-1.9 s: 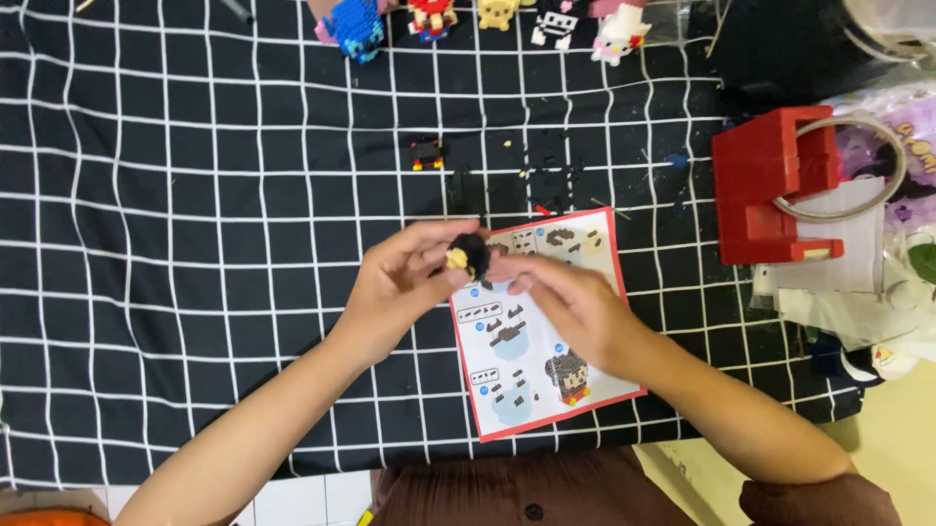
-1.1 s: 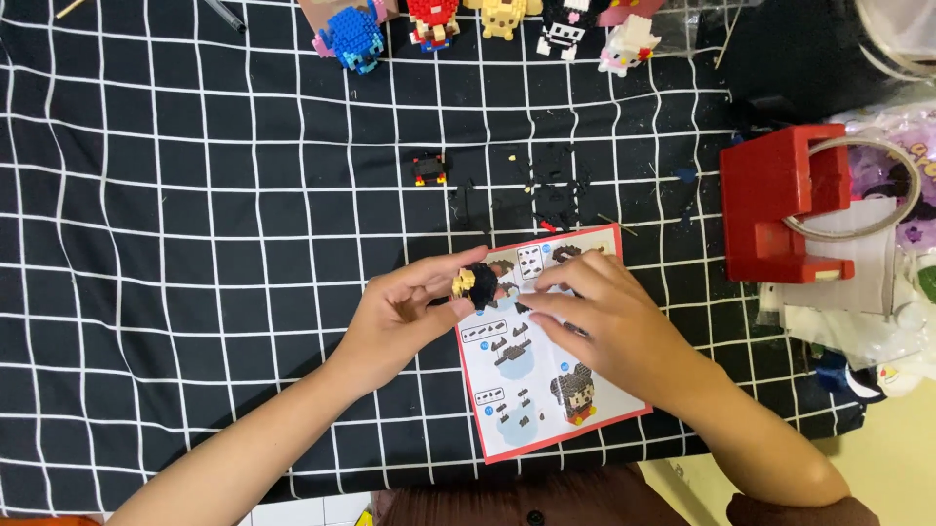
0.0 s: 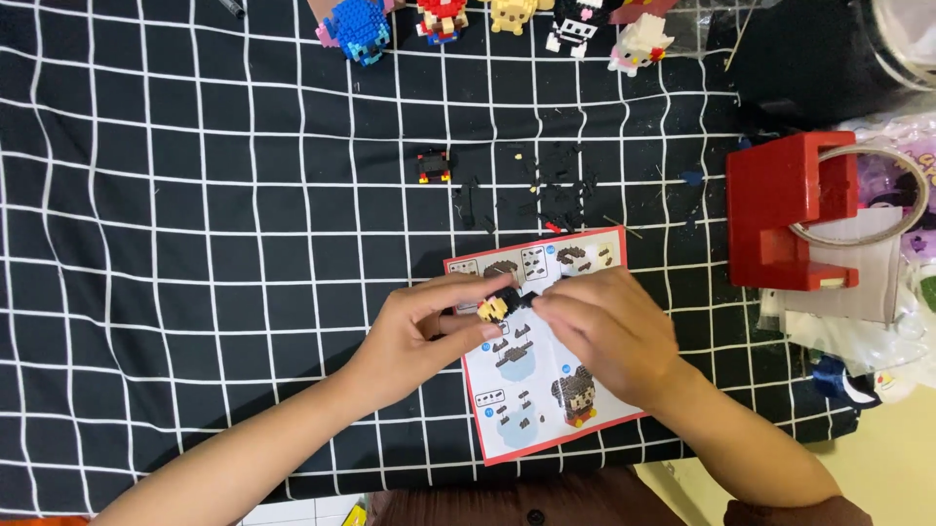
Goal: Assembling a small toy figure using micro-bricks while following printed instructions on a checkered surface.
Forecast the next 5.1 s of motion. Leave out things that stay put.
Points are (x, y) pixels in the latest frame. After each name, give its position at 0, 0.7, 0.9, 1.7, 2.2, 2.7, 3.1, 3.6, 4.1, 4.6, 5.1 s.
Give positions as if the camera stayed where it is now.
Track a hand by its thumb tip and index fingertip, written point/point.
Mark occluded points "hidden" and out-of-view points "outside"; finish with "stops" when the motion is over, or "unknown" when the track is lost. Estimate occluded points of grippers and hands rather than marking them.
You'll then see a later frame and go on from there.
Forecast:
black and tan micro-brick figure head: (500, 304) (502, 312) (501, 313) (503, 325) (496, 310) (472, 296) (453, 274) (449, 257) (475, 295) (498, 327) (496, 335)
small black micro-brick: hidden hidden hidden hidden hidden hidden hidden hidden (597, 280) (529, 321) (542, 322)
left hand: (499, 335)/(510, 276) (499, 338)/(510, 283) (501, 338)/(511, 283) (505, 347)/(521, 301) (492, 326)/(508, 278) (455, 285)/(494, 266) (425, 262)/(465, 241) (438, 266)/(460, 237) (475, 308)/(488, 281) (501, 337)/(519, 310) (497, 334)/(519, 312)
right hand: (550, 306)/(535, 308) (536, 317)/(521, 311) (537, 322)/(521, 315) (546, 324)/(525, 321) (558, 276)/(543, 264) (554, 277)/(537, 268) (570, 263)/(557, 256) (574, 305)/(557, 301) (600, 284)/(589, 274) (535, 320)/(525, 315) (543, 323)/(533, 316)

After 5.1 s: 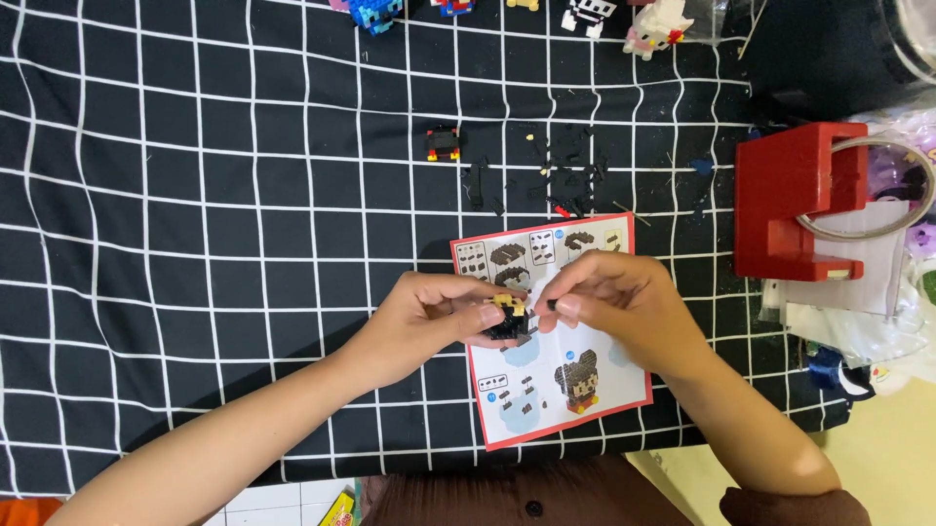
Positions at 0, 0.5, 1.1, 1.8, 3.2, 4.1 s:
black and tan micro-brick figure head: (506, 316) (508, 307) (507, 299) (503, 303) (505, 354) (503, 356)
small black micro-brick: (551, 304) (546, 308) (530, 304) (526, 309) hidden hidden
left hand: (509, 314)/(529, 294) (504, 311)/(523, 287) (507, 316)/(515, 284) (511, 330)/(513, 283) (516, 381)/(514, 336) (515, 377)/(513, 335)
right hand: (553, 305)/(543, 298) (553, 316)/(539, 302) (540, 312)/(527, 300) (538, 316)/(531, 303) (577, 397)/(548, 374) (535, 381)/(544, 371)

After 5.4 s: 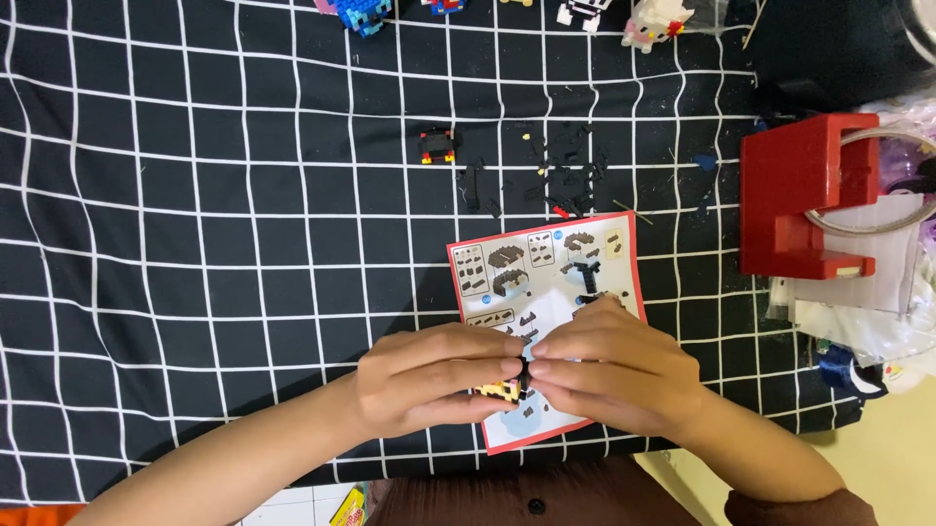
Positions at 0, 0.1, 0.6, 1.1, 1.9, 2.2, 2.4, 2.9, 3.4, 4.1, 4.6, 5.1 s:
black and tan micro-brick figure head: (503, 386) (503, 389) (502, 390) (508, 359) (507, 366) (503, 362) (502, 361) (502, 367) (500, 370) (501, 327) (510, 321) (512, 331)
left hand: (512, 408)/(514, 367) (515, 410)/(516, 368) (509, 416)/(518, 370) (504, 361)/(521, 344) (505, 376)/(522, 347) (506, 384)/(520, 342) (508, 386)/(520, 338) (513, 393)/(518, 344) (513, 389)/(519, 347) (507, 331)/(515, 306) (506, 350)/(513, 291) (499, 350)/(505, 333)
right hand: (530, 377)/(537, 371) (540, 386)/(537, 377) (542, 396)/(534, 388) (523, 384)/(517, 338) (525, 393)/(521, 358) (525, 392)/(527, 362) (525, 385)/(526, 364) (523, 391)/(537, 357) (530, 379)/(528, 368) (522, 346)/(512, 313) (541, 322)/(527, 312) (541, 329)/(520, 320)

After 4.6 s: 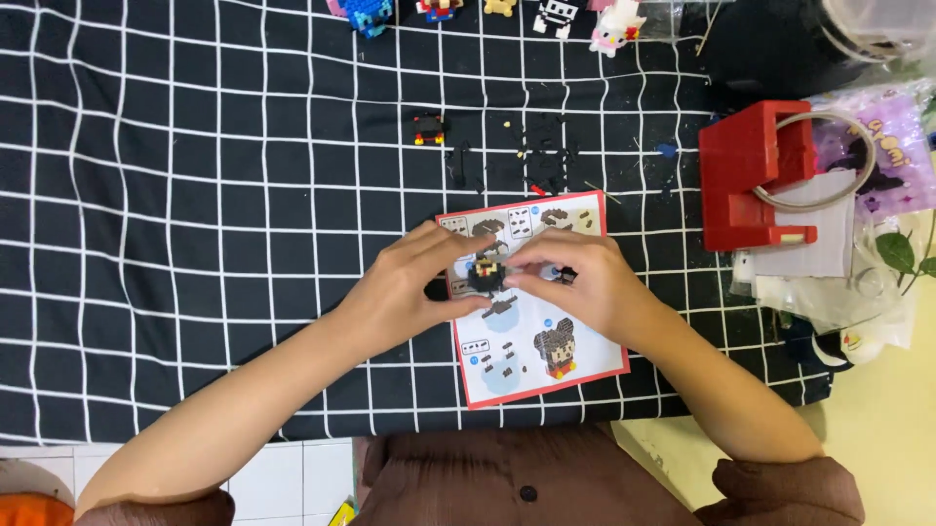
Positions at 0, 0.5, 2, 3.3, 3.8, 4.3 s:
black and tan micro-brick figure head: (487, 273) (489, 281) (485, 282) (499, 296) (498, 301) (504, 324)
left hand: (483, 299)/(489, 243) (476, 297)/(481, 279) (485, 307)/(496, 259) (491, 306)/(478, 288) (492, 315)/(476, 293) (486, 349)/(493, 346)
right hand: (515, 276)/(503, 266) (515, 282)/(497, 275) (565, 273)/(549, 262) (509, 305)/(507, 282) (510, 314)/(508, 295) (518, 336)/(516, 314)

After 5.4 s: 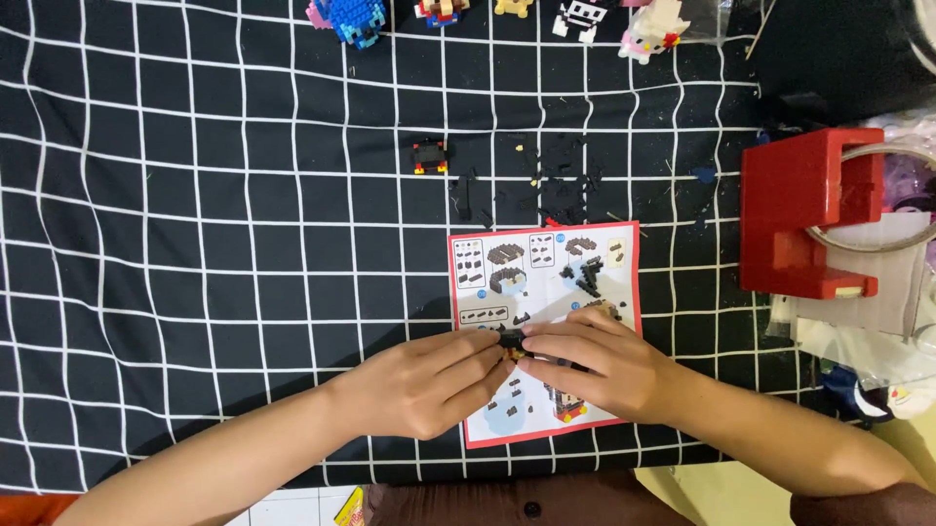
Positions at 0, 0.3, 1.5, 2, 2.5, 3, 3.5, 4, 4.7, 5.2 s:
black and tan micro-brick figure head: (513, 345) (516, 322) (517, 326) stops
left hand: (499, 375)/(505, 364) (500, 344)/(504, 339) (501, 341)/(504, 337) (515, 350)/(515, 310) (510, 333)/(516, 307) (509, 332)/(517, 309) (509, 334)/(517, 308) (482, 281)/(469, 231) (465, 284)/(470, 214) (471, 276)/(495, 255)
right hand: (541, 366)/(523, 363) (544, 344)/(525, 338) (607, 288)/(586, 263) (607, 290)/(590, 263) (592, 304)/(587, 264) (597, 301)/(583, 267) (607, 294)/(587, 257) (581, 312)/(573, 267) (578, 303)/(558, 290) (567, 300)/(557, 285)

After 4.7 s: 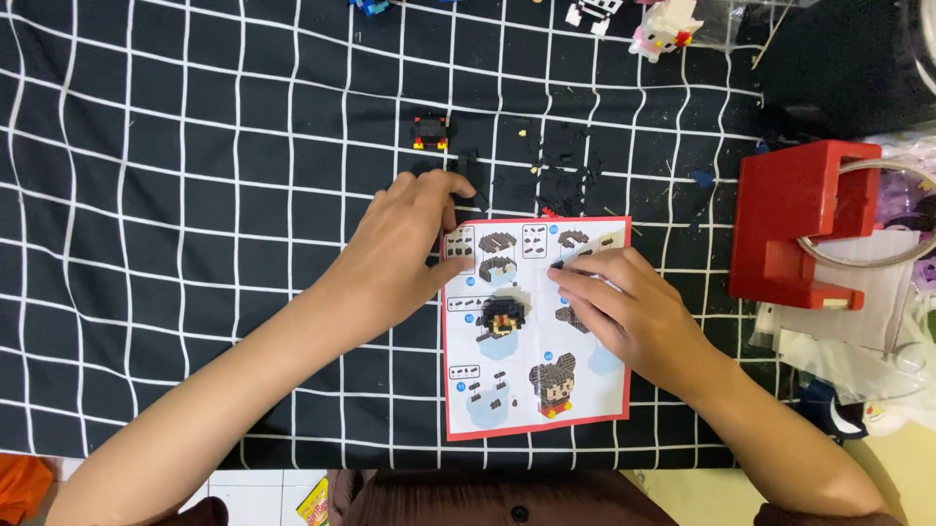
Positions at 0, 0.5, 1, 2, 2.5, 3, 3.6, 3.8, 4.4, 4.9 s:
left hand: (455, 267)/(467, 195) (463, 256)/(489, 235) (454, 250)/(481, 209) stops
right hand: (568, 295)/(549, 280) (557, 291)/(548, 274) (550, 307)/(550, 275) stops

